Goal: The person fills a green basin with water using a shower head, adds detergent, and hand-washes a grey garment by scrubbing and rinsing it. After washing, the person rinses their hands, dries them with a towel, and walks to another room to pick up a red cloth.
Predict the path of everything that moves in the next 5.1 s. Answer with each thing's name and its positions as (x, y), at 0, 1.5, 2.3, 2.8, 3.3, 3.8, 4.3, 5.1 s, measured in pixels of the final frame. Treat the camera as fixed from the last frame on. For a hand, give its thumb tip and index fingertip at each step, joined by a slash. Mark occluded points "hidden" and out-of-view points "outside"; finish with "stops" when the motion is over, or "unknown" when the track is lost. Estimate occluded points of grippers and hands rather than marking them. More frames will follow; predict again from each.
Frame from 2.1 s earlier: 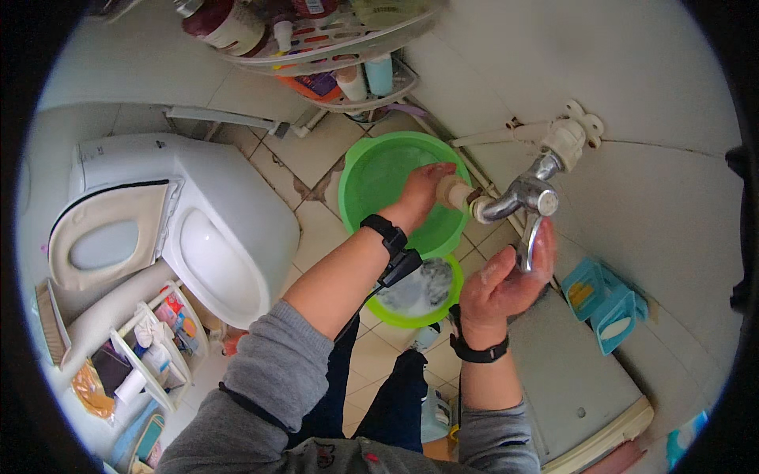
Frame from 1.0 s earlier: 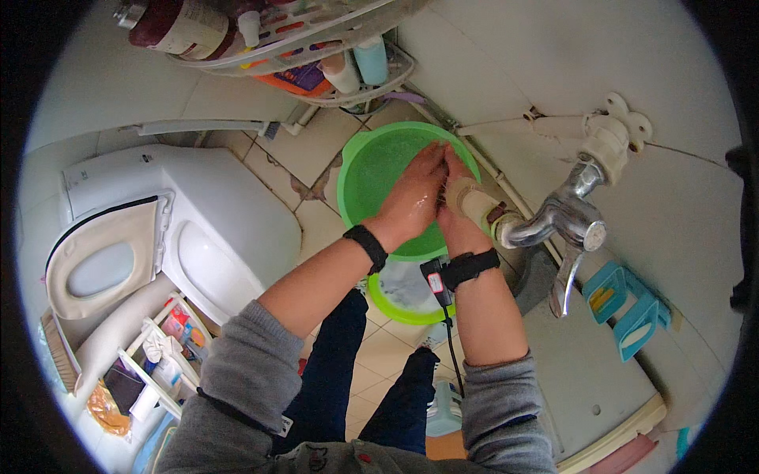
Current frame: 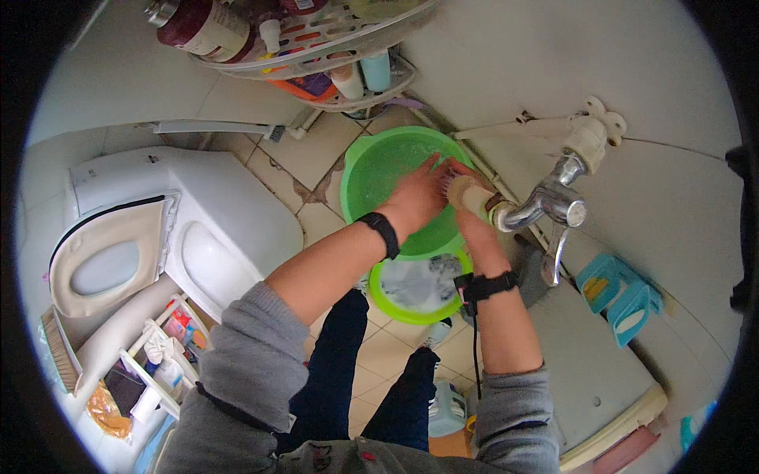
left hand: (439, 199)/(455, 181) (436, 322)/(423, 309) (472, 449)/(492, 423) outside/(458, 470) outside outside unknown
right hand: (451, 180)/(452, 160) (436, 304)/(452, 312) outside/(532, 437) (502, 440)/(540, 409) outside outside unknown

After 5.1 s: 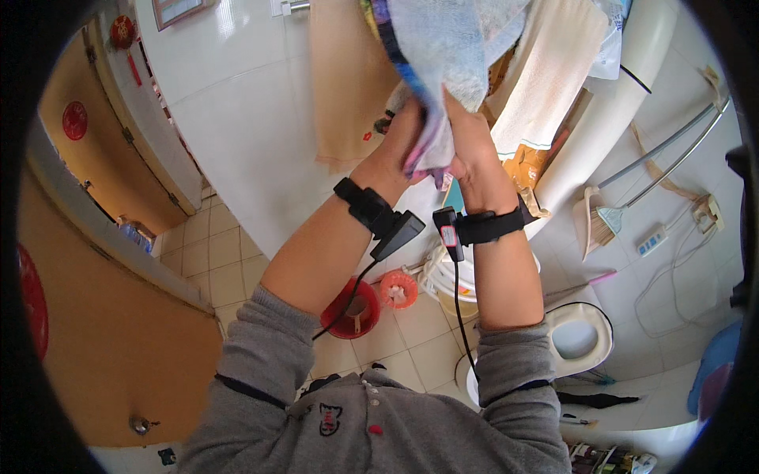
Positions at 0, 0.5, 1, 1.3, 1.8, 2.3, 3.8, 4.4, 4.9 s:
pale blue patterned towel: (441, 62) (429, 72) (432, 49) (426, 64) (431, 70) hidden hidden hidden hidden
left hand: (426, 92)/(453, 95) (402, 102)/(398, 81) (443, 132)/(463, 110) (400, 142)/(406, 110) (259, 282)/(246, 258) (170, 299)/(160, 286) (183, 111)/(181, 107) (181, 119)/(179, 120) (188, 142)/(187, 143)
right hand: (444, 88)/(428, 88) (393, 105)/(426, 84) (447, 89)/(452, 76) (402, 184)/(437, 120) (307, 288)/(289, 258) (186, 269)/(175, 248) (201, 100)/(200, 96) (192, 109)/(191, 110) (199, 140)/(200, 137)

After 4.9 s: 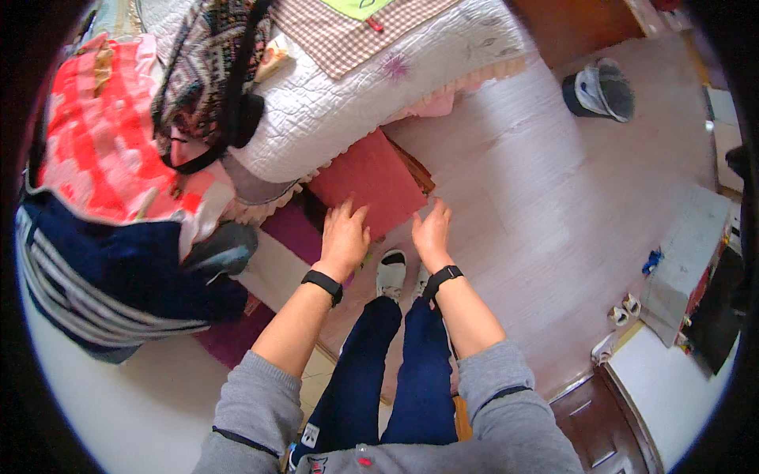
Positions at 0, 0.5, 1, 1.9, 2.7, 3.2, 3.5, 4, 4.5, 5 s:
red cloth: (370, 184) (380, 180) (424, 219) (721, 326) hidden hidden hidden hidden hidden hidden
left hand: (365, 228)/(365, 203) (351, 209)/(335, 189) (412, 233)/(405, 218) (732, 323)/(733, 287) unknown
right hand: (417, 215)/(435, 202) (430, 180)/(439, 169) (450, 254)/(452, 240) (700, 343)/(691, 317) unknown

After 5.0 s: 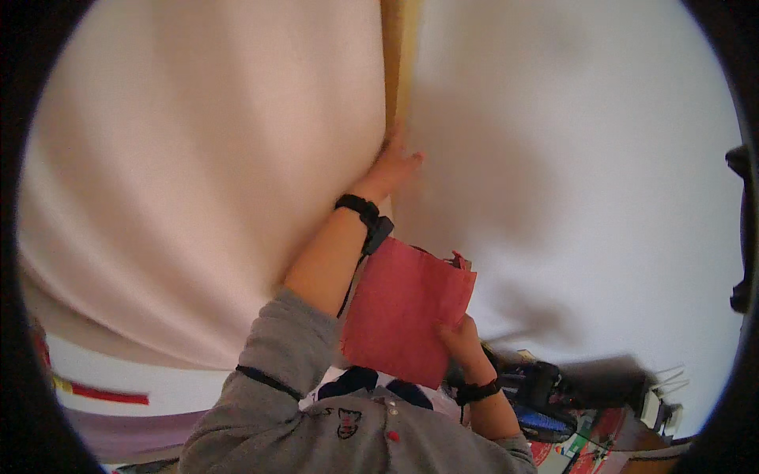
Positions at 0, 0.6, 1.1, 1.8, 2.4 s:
red cloth: (407, 313) (299, 207) (249, 157) (231, 113) (237, 91)
peach door curtain: (219, 166) (74, 289) (142, 392) hidden hidden
left hand: (419, 157)/(398, 122) (173, 141)/(147, 139) (167, 168)/(151, 171) (219, 115)/(222, 125) (227, 92)/(229, 98)
right hand: (437, 322)/(439, 312) (322, 199)/(319, 190) (261, 147)/(264, 147) (238, 105)/(238, 107) (269, 89)/(278, 90)

